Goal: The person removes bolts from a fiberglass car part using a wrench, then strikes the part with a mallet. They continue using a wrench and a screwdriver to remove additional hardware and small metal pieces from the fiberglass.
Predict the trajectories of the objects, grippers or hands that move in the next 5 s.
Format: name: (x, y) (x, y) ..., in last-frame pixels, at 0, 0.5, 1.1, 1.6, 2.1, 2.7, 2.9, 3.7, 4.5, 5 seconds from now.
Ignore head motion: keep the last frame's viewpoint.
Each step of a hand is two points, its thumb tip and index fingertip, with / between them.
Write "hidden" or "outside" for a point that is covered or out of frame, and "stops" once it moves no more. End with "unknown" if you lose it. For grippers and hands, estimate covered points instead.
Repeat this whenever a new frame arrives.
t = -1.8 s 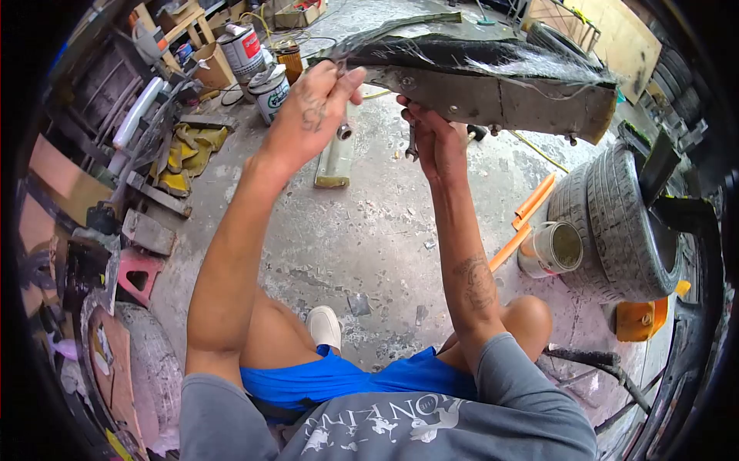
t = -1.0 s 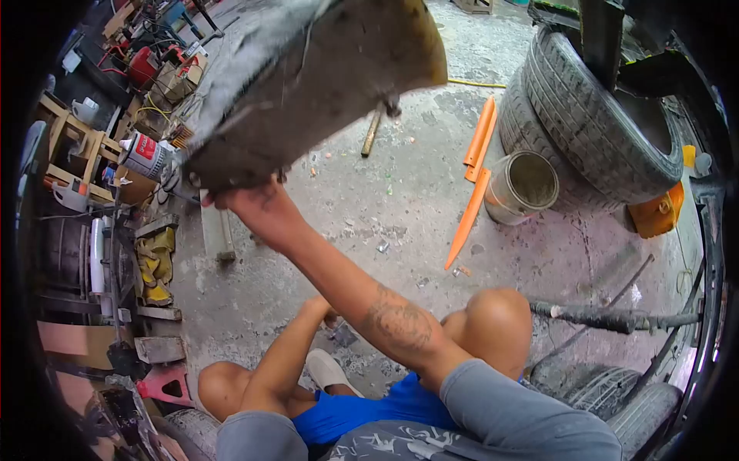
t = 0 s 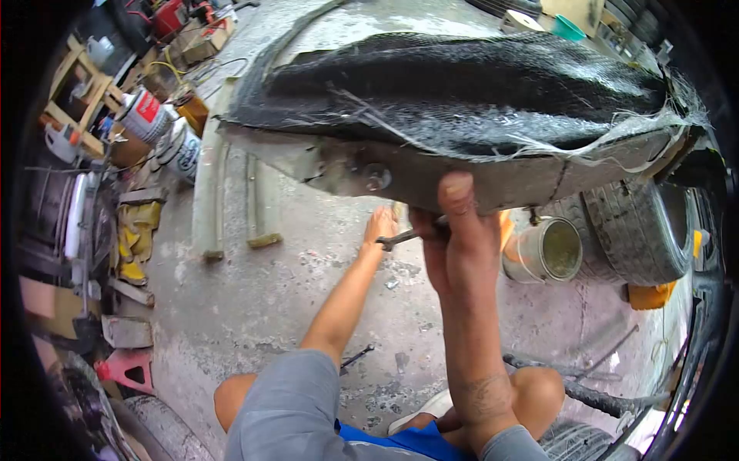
curved black fiberglass car part in mold: (427, 115) (463, 99) (392, 128) (313, 112) (309, 66) outside outside outside outside (308, 15)
rubber mallet with wooden handle: (396, 213) hidden hidden (367, 246) (182, 370) hidden (188, 441) (68, 382) (94, 326) (158, 351)
small open-end wrench: (400, 239) (387, 287) (339, 304) (334, 313) (330, 304) hidden hidden hidden hidden (274, 296)
left hand: (397, 216)/(388, 213) (411, 218)/(400, 216) (406, 218)/(393, 219) (362, 266)/(346, 270) (226, 344)/(229, 335) unknown
right hand: (441, 177)/(438, 151) (482, 164)/(435, 174) (353, 233)/(355, 251) (311, 212)/(340, 178) (290, 160)/(319, 138) (251, 142)/(280, 97) (262, 156)/(289, 103) (264, 160)/(292, 125) (245, 159)/(276, 132) (390, 112)/(276, 180)

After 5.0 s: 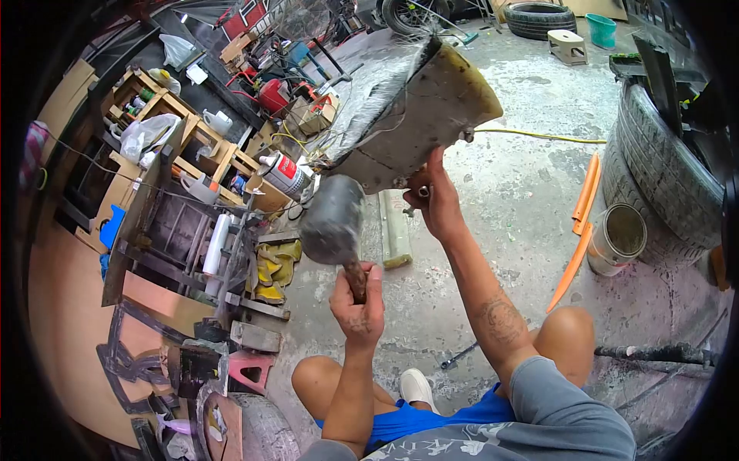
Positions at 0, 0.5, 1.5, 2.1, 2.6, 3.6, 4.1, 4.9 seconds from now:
curved black fiberglass car part in mold: (410, 121) (395, 124) (378, 143) (373, 142) (373, 139) (368, 143) (363, 144) (360, 151)
rubber mallet with wooden handle: (344, 251) (389, 332) (358, 263) (347, 272) (352, 272) (358, 255) (362, 237) (331, 300)
left hand: (370, 271)/(368, 281) (397, 264)/(404, 281) (383, 248)/(391, 267) (370, 206)/(358, 206) (362, 231)/(375, 246) (386, 249)/(391, 267) (372, 251)/(380, 262) (358, 263)/(367, 280)
right hand: (436, 143)/(411, 172) (395, 149)/(399, 146) (377, 166)/(385, 161) (367, 175)/(372, 163) (365, 174)/(372, 161) (361, 172)/(369, 165) (360, 172)/(366, 160) (358, 173)/(364, 170)

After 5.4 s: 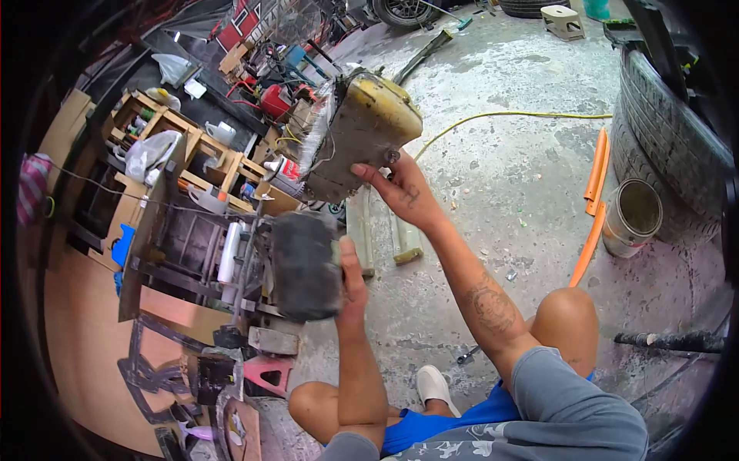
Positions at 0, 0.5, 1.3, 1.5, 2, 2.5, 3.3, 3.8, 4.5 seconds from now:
curved black fiberglass car part in mold: (352, 136) (349, 127) (349, 125) (348, 138) (346, 141) (359, 140) (396, 237) (401, 248) (407, 246)
rubber mallet with wooden handle: (318, 263) (366, 260) (359, 193) (383, 330) (364, 288) (325, 210) (394, 318) stops
metal wrench with socket end: (468, 355) (468, 355) (468, 355) (468, 355) (468, 355) (468, 355) (468, 355) (468, 355) (438, 328)
small open-end wrench: hidden hidden hidden hidden hidden hidden (458, 311) (464, 321) (523, 330)
left hand: (338, 242)/(342, 257) (350, 215)/(333, 232) (334, 204)/(326, 212) (355, 233)/(339, 250) (333, 236)/(320, 251) (322, 238)/(318, 234) (397, 327)/(388, 327) (478, 349)/(474, 342) (434, 334)/(434, 330)
right hand: (352, 167)/(356, 150) (362, 160)/(382, 169) (377, 157)/(385, 171) (364, 165)/(385, 177) (358, 175)/(378, 182) (368, 181)/(390, 188) (448, 276)/(454, 270) (458, 296)/(460, 286) (518, 288)/(517, 298)

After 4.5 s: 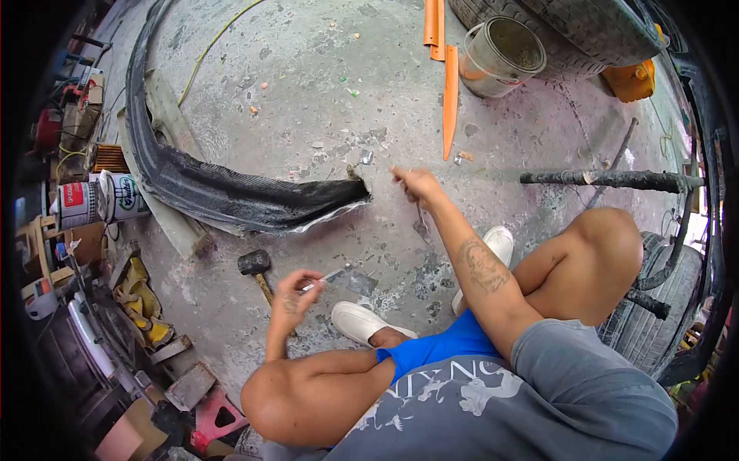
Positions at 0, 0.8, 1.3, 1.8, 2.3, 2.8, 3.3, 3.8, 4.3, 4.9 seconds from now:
curved black fiberglass car part in mold: (219, 194) (191, 153) (197, 149) (204, 159) (216, 180) stops
metal wrench with socket end: (327, 278) (359, 141) (350, 143) (358, 143) (387, 176) (408, 121) (335, 106) (330, 118) stops
small open-end wrench: (419, 213) hidden hidden hidden (394, 207) (438, 156) (414, 177) (390, 197) (390, 194) (394, 190)
left hand: (323, 282)/(319, 275) (339, 130)/(329, 130) (339, 133)/(327, 128) (344, 140)/(325, 131) (383, 198)/(380, 195) (405, 125)/(396, 127) (339, 105)/(331, 127) (336, 119)/(328, 139) stops
right hand: (387, 169)/(391, 181) (355, 179)/(356, 167) (353, 179)/(356, 165) (357, 175)/(360, 164) (383, 165)/(378, 162) (447, 103)/(443, 104) (349, 160)/(353, 169) (357, 156)/(356, 158) stops

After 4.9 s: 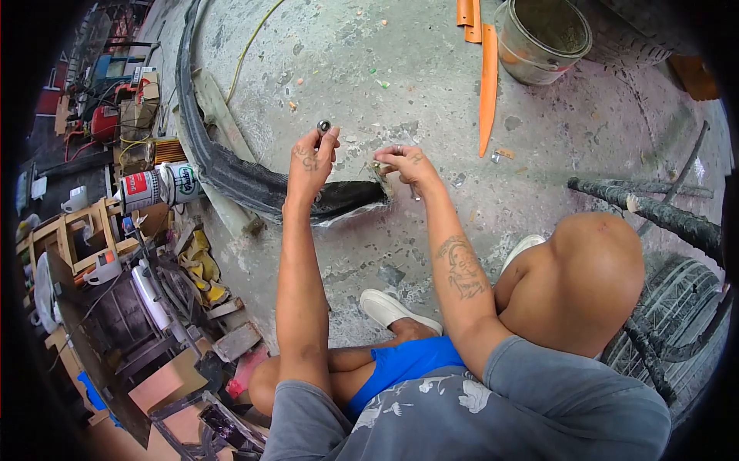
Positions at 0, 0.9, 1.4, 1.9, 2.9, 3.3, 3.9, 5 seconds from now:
curved black fiberglass car part in mold: (246, 183) (246, 183) (246, 183) (246, 183) (253, 181) (252, 181) (234, 172) (228, 166)
metal wrench with socket end: (322, 130) (321, 130) (320, 130) (320, 131) (368, 140) (369, 143) (386, 89) (368, 159)
small open-end wrench: (415, 191) hidden hidden hidden hidden hidden (375, 226) (377, 226)
right hand: (374, 153)/(378, 159) (374, 155)/(379, 162) (373, 158)/(380, 162) (377, 159)/(380, 160) (388, 177)/(385, 193) (391, 170)/(384, 182) (385, 166)/(375, 177) (380, 165)/(375, 174)

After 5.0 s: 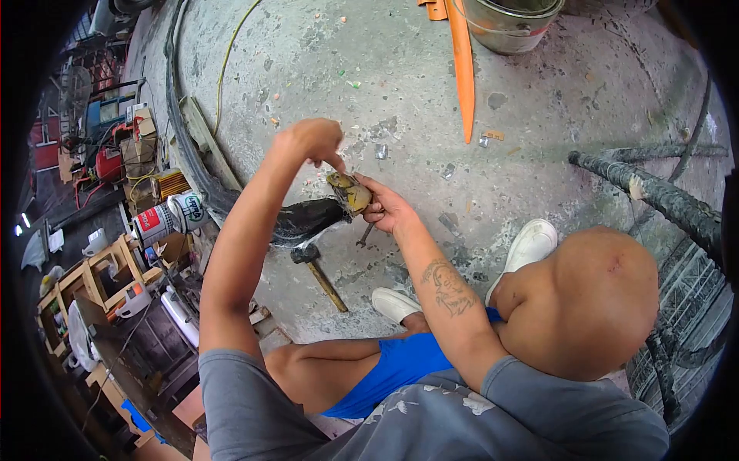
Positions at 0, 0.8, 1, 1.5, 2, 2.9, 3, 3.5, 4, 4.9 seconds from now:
curved black fiberglass car part in mold: (219, 198) (227, 208) (235, 211) (227, 210) (233, 213) (235, 215) stops
metal wrench with socket end: (344, 171) (336, 155) (345, 158) (323, 161) (337, 155) (348, 159) (327, 159) (347, 160) (315, 171) (316, 164)
left hand: (340, 167)/(321, 154) (335, 128)/(330, 132) (345, 136)/(341, 139) (319, 141)/(312, 143) (332, 130)/(328, 136) (341, 131)/(339, 134) (318, 135)/(315, 138) (345, 132)/(343, 139) (305, 153)/(303, 146) (300, 141)/(295, 137)

